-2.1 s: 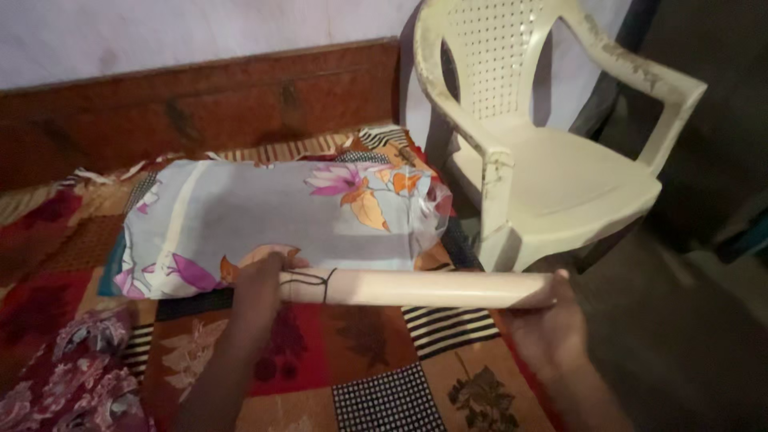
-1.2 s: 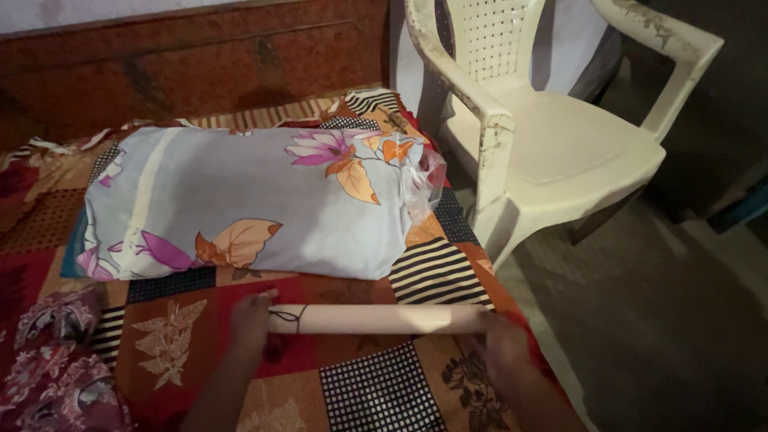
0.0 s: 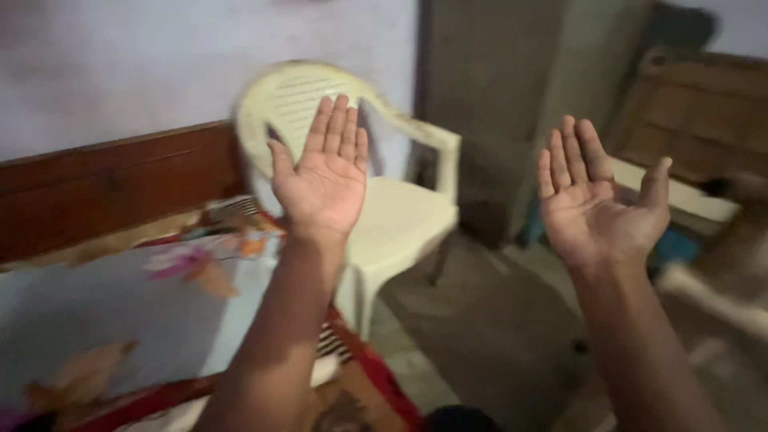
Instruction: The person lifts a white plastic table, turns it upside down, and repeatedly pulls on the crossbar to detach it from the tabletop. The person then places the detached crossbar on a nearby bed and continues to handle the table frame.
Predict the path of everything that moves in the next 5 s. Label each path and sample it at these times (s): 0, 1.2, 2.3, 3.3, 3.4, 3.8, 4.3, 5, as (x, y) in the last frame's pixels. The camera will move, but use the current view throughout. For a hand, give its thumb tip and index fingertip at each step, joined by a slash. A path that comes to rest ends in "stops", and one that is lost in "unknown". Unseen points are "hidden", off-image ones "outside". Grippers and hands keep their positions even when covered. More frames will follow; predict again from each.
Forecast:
cream plastic table with perforated shelf: (714, 324) (714, 324) (668, 274) (682, 269) (687, 269) (678, 280) (657, 279) (668, 285)
left hand: (267, 135)/(330, 98) (504, 72)/(562, 71) (574, 139)/(559, 113) (577, 129)/(554, 107) (578, 124)/(558, 99) (554, 126)/(550, 96) (532, 135)/(536, 99) (625, 141)/(602, 87)
right hand: (671, 158)/(582, 123) outside outside outside outside outside outside outside

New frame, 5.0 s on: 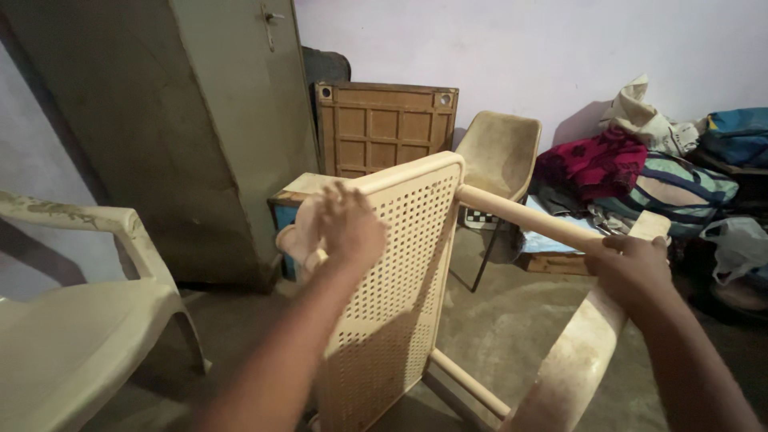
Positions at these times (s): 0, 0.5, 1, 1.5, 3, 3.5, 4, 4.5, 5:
cream plastic table with perforated shelf: (468, 318) (459, 325) (467, 335) (449, 343) (405, 335) (397, 334) (403, 326) (425, 342) (412, 356)
left hand: (385, 220)/(353, 180) (603, 347)/(566, 292) (531, 391)/(533, 296) (398, 369)/(428, 278) (343, 228)/(261, 220) (411, 242)/(311, 224) (359, 235)/(321, 210) (325, 234)/(299, 202) (348, 293)/(302, 241)
right hand: (592, 261)/(603, 244) (604, 244)/(602, 231) (591, 246)/(608, 234) (558, 243)/(568, 253) (486, 276)/(499, 296) (513, 289)/(513, 274) (473, 302)/(481, 309) (456, 331)/(476, 348) (465, 318)/(488, 336)

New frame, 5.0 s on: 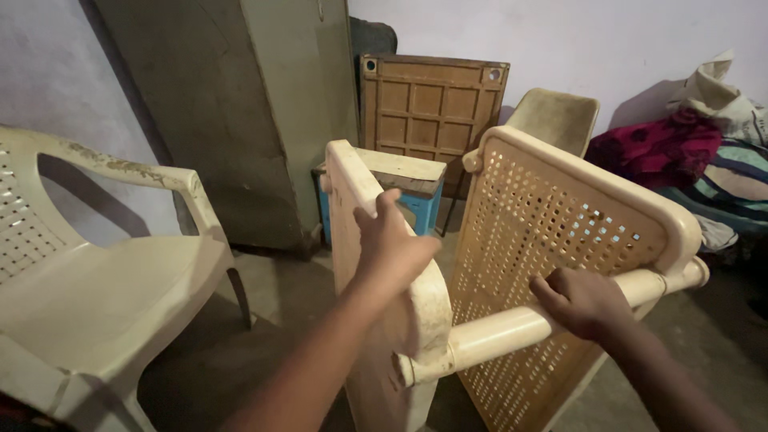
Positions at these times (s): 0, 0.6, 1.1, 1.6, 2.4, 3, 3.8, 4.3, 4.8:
cream plastic table with perforated shelf: (486, 306) (518, 296) (536, 296) (533, 304) (533, 299) (531, 303) (528, 305) stops
left hand: (432, 239)/(388, 188) (401, 205)/(407, 173) (399, 196)/(411, 169) (394, 194)/(391, 175) (397, 195)/(389, 188) (391, 190)/(388, 191) (399, 203)/(390, 195) (392, 192)/(390, 195) (396, 196)/(390, 194)
right hand: (535, 280)/(554, 301) (508, 265)/(529, 299) (494, 274)/(522, 316) (482, 335)/(496, 311) (448, 307)/(449, 272) (429, 298)/(426, 284) (433, 302)/(426, 290) (436, 290)/(430, 270) (439, 301)/(433, 282)

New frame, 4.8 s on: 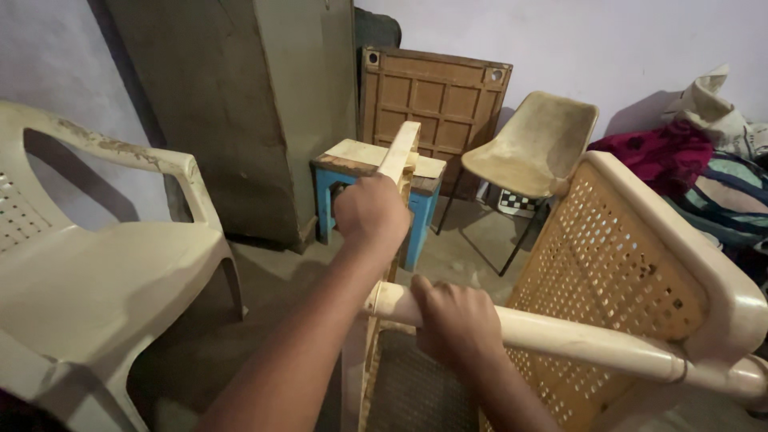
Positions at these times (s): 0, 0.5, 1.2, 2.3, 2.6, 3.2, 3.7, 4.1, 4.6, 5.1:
left hand: (389, 202)/(382, 200) (397, 204)/(387, 201) (394, 205)/(384, 201) (394, 204)/(384, 201) (394, 206)/(384, 203) (389, 208)/(383, 208) (398, 211)/(384, 202) (395, 224)/(375, 191) (390, 221)/(374, 194) (387, 224)/(376, 199)
right hand: (431, 314)/(426, 294) (433, 312)/(423, 295) (434, 328)/(421, 308) (452, 323)/(443, 290) (453, 316)/(447, 303) (454, 319)/(447, 306) (444, 341)/(440, 305) (418, 325)/(429, 305) (418, 325)/(423, 309) (428, 326)/(422, 309)

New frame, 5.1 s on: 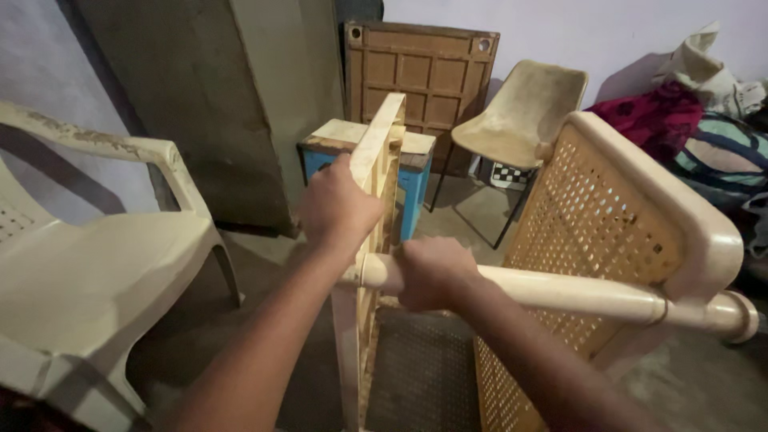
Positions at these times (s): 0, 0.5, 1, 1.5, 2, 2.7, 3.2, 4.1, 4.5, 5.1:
left hand: (365, 195)/(352, 170) (366, 194)/(350, 170) (361, 197)/(343, 152) stops
right hand: (411, 296)/(406, 280) (404, 305)/(400, 281) (469, 285)/(465, 274) (467, 295)/(456, 281) (457, 312)/(450, 291) (456, 279)/(456, 263) (462, 294)/(452, 283) (454, 302)/(450, 274) (442, 274)/(439, 253) (441, 277)/(436, 267)

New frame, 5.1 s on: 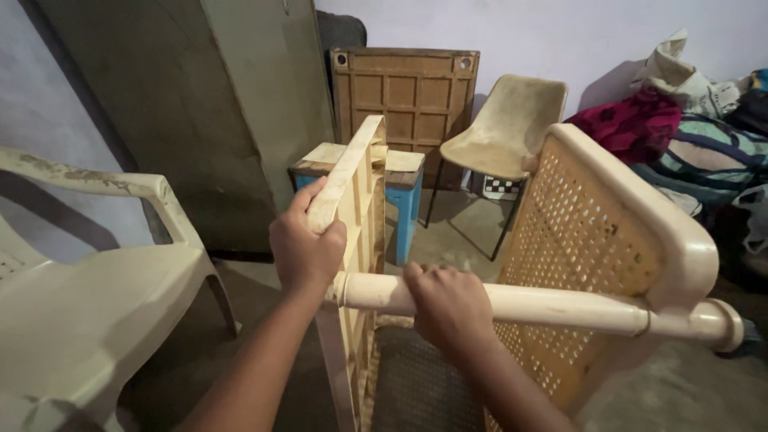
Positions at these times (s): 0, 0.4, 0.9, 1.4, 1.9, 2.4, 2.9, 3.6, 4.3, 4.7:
right hand: (426, 295)/(421, 285) (418, 303)/(414, 291) (434, 328)/(416, 309) (431, 315)/(424, 291) (424, 300)/(419, 282) (425, 307)/(420, 294) (422, 334)/(415, 317) (425, 302)/(425, 285) (426, 321)/(411, 305) (431, 335)/(415, 314)

